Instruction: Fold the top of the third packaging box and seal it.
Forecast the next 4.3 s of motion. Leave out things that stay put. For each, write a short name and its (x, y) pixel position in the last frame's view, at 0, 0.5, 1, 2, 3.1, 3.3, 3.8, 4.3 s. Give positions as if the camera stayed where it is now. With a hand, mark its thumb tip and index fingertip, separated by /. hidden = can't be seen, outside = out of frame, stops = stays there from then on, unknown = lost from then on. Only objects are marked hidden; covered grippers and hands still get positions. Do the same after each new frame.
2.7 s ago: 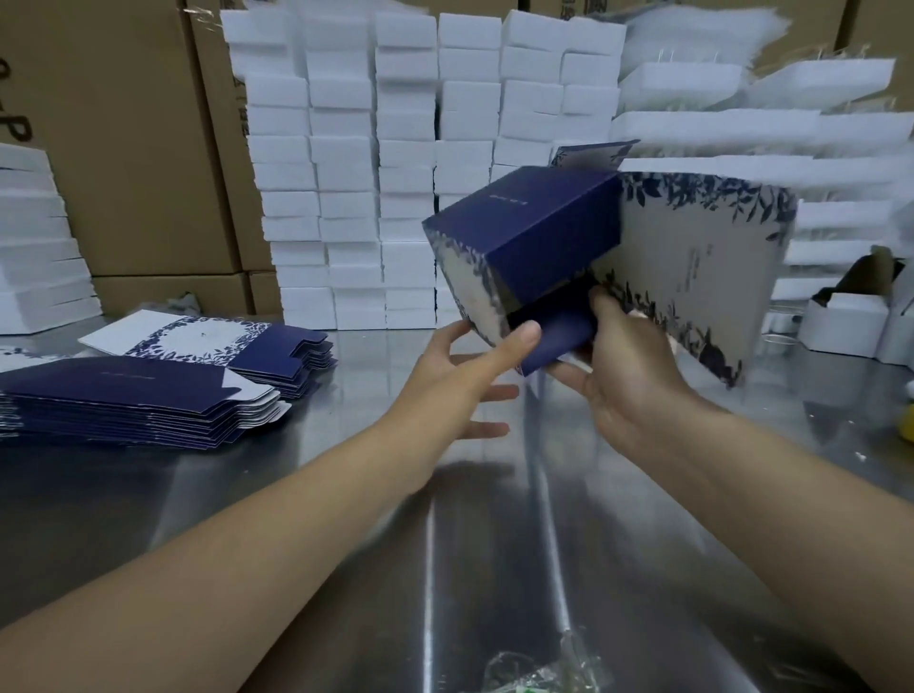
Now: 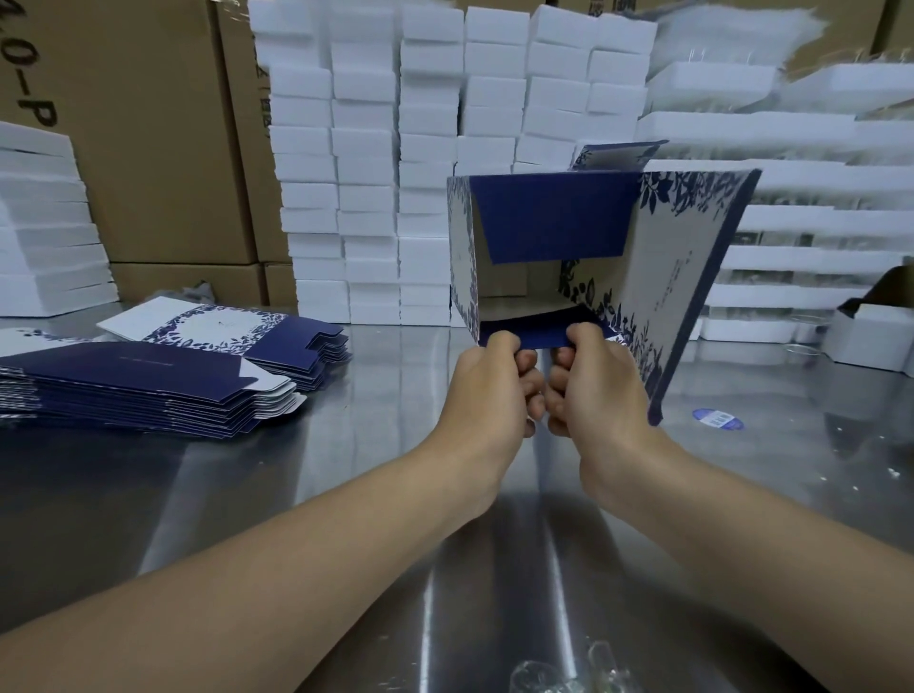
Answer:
navy floral packaging box: (550, 257) (508, 255) (471, 253) (512, 352) (510, 363) (504, 372) stops

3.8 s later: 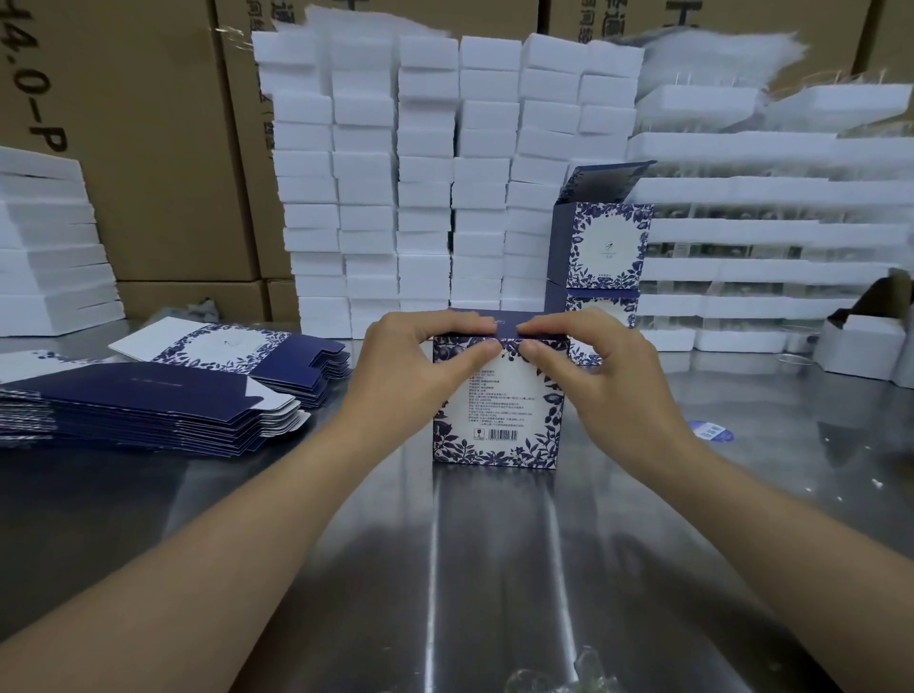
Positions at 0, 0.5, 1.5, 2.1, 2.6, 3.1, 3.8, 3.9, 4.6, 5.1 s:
navy floral packaging box: (498, 389) (503, 390) (508, 334) (504, 367) (506, 365) (488, 344) (496, 361) (499, 362) (488, 345) (502, 361)
left hand: (494, 343)/(493, 326) (489, 343)/(487, 327) (469, 326)/(471, 313) (484, 374)/(488, 327) (504, 369)/(501, 349) (486, 398)/(498, 347) (482, 367)/(493, 333) (490, 366)/(500, 348) (487, 362)/(497, 346) (489, 349)/(495, 338)
right hand: (528, 343)/(524, 329) (525, 344)/(527, 336) (557, 324)/(562, 346) (534, 382)/(537, 330) (530, 370)/(540, 353) (523, 407)/(511, 370) (531, 370)/(526, 338) (526, 370)/(523, 351) (546, 360)/(528, 346) (531, 354)/(526, 356)

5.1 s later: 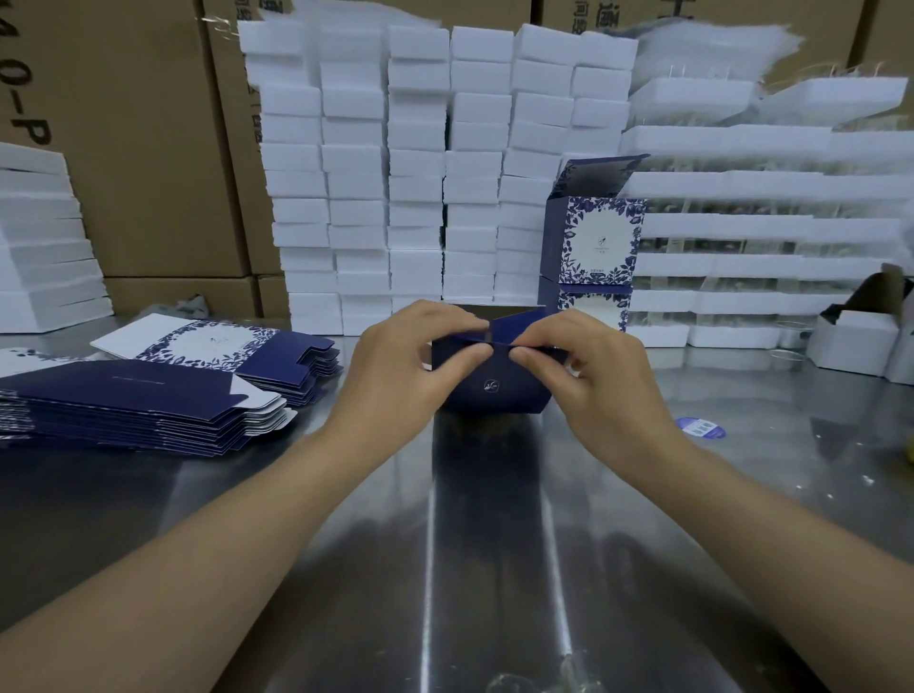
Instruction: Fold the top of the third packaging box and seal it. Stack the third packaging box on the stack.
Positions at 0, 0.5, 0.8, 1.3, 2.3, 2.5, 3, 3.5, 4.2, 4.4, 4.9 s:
navy floral packaging box: (490, 357) (491, 364) (489, 363) (496, 340) (506, 412) (504, 410) (501, 408) (499, 391) (456, 391) (446, 383) (543, 86)
left hand: (477, 346)/(483, 335) (467, 349)/(469, 347) (482, 414)/(484, 361) (480, 358)/(478, 329) (476, 324)/(474, 336) (477, 328)/(469, 314) (465, 321)/(464, 326) (444, 301)/(452, 306) (433, 321)/(451, 310) (423, 290)/(446, 298) (418, 329)/(427, 329)
right hand: (520, 351)/(515, 353) (520, 362)/(529, 360) (517, 390)/(517, 359) (531, 362)/(517, 325) (527, 312)/(539, 275) (525, 328)/(532, 284) (524, 313)/(531, 311) (594, 273)/(586, 334) (475, 398)/(495, 322) (472, 427)/(504, 316) (552, 153)/(639, 77)

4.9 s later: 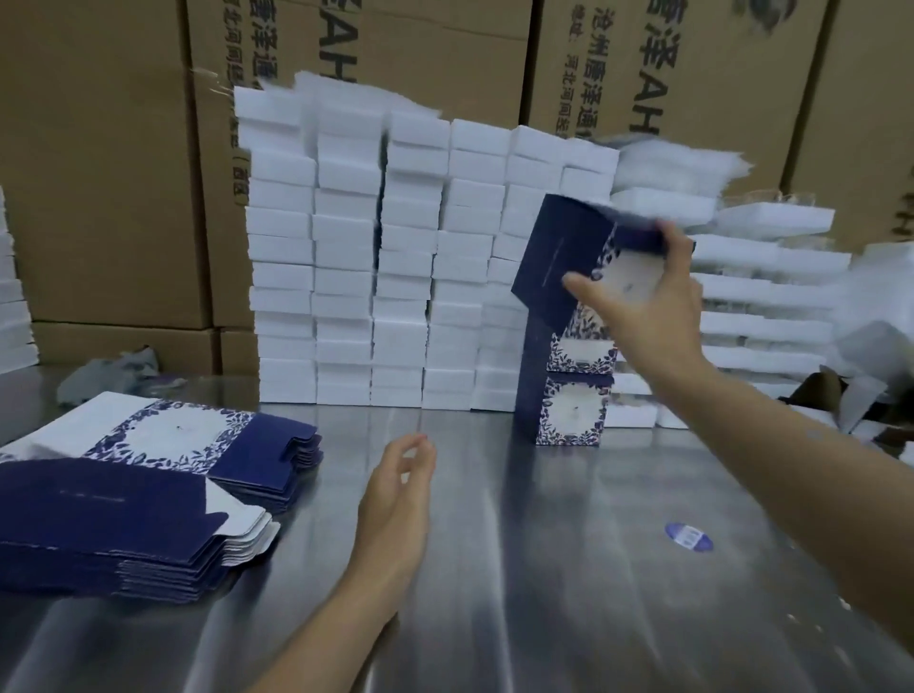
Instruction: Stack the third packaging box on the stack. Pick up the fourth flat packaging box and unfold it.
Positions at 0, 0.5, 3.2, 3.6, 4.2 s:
navy floral packaging box: (600, 269) (594, 251) (596, 244) stops
flat navy floral box blank: (136, 469) (136, 469) (107, 458) (100, 445) (308, 296)
left hand: (424, 438)/(431, 434) (440, 455)/(430, 433) unknown
right hand: (569, 281)/(648, 219) (549, 249)/(625, 193) (229, 468)/(287, 376) (235, 418)/(282, 361) (447, 407)/(411, 418)

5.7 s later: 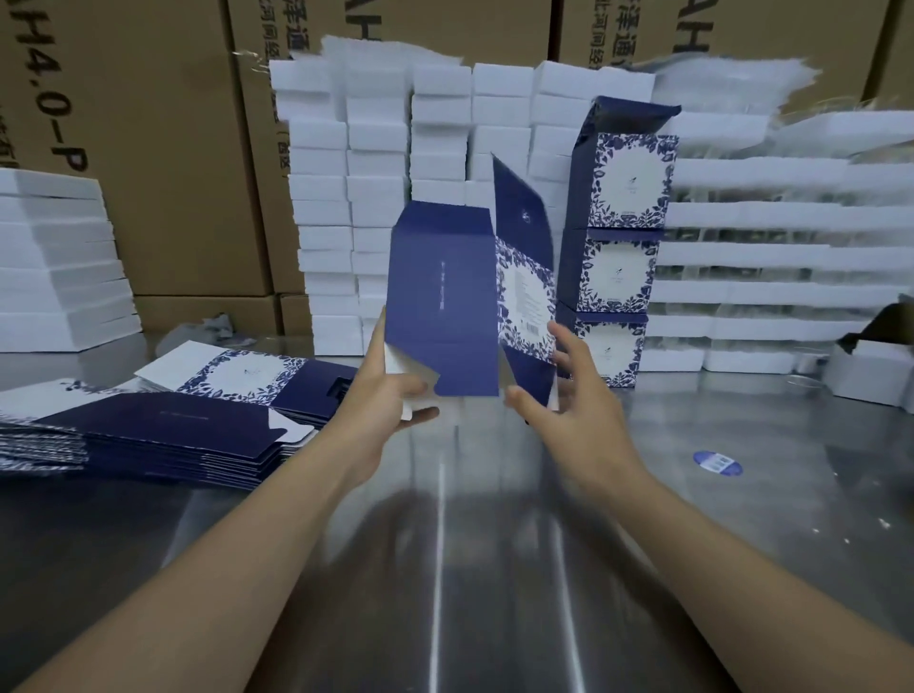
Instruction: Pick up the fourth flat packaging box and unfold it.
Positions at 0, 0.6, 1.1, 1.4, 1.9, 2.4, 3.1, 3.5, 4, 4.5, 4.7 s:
flat navy floral box blank: (471, 300) (508, 300) (479, 331) (487, 333) (501, 324) (503, 334) (524, 275) (537, 288) (527, 302) (508, 316) (507, 300)
left hand: (430, 385)/(422, 306) (460, 414)/(467, 299) (441, 352)/(393, 336) (440, 338)/(425, 318) (401, 305)/(434, 314) (401, 322)/(437, 331) (522, 389)/(533, 367) (479, 344)/(503, 349) (454, 341)/(501, 371) (470, 346)/(520, 394) (469, 348)/(516, 372)
right hand: (511, 387)/(550, 321) (530, 332)/(540, 314) (526, 367)/(529, 357) (527, 336)/(560, 393) (573, 309)/(550, 347) (580, 315)/(545, 327) (528, 342)/(496, 344) (495, 353)/(515, 401) (507, 337)/(496, 395) (509, 341)/(502, 394) (531, 341)/(515, 389)

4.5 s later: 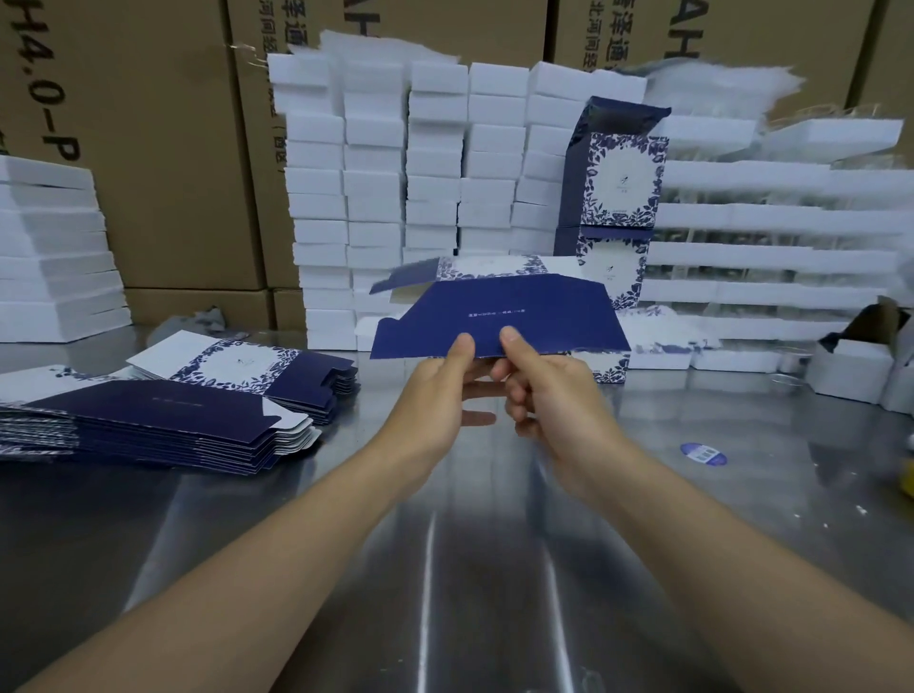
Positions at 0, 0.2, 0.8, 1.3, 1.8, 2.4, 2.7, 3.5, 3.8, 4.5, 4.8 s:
flat navy floral box blank: (503, 303) (502, 288) (477, 288) (483, 299) (408, 232) (484, 340) (522, 333) (497, 310) (491, 317) (489, 330) (488, 320)
left hand: (465, 333)/(513, 381) (464, 335)/(510, 360) (467, 324)/(467, 384) (461, 321)/(481, 382) (400, 339)/(387, 353) (358, 368)/(378, 305) (480, 400)/(470, 365) (469, 325)/(508, 395) (466, 328)/(522, 369) (449, 322)/(510, 354) (501, 338)/(527, 360)
right hand: (503, 327)/(496, 379) (524, 329)/(509, 375) (519, 331)/(513, 375) (501, 336)/(498, 381) (589, 275)/(508, 353) (563, 348)/(563, 361) (509, 337)/(536, 365) (484, 339)/(505, 392) (519, 329)/(505, 387) (545, 330)/(511, 376) (515, 324)/(519, 364)

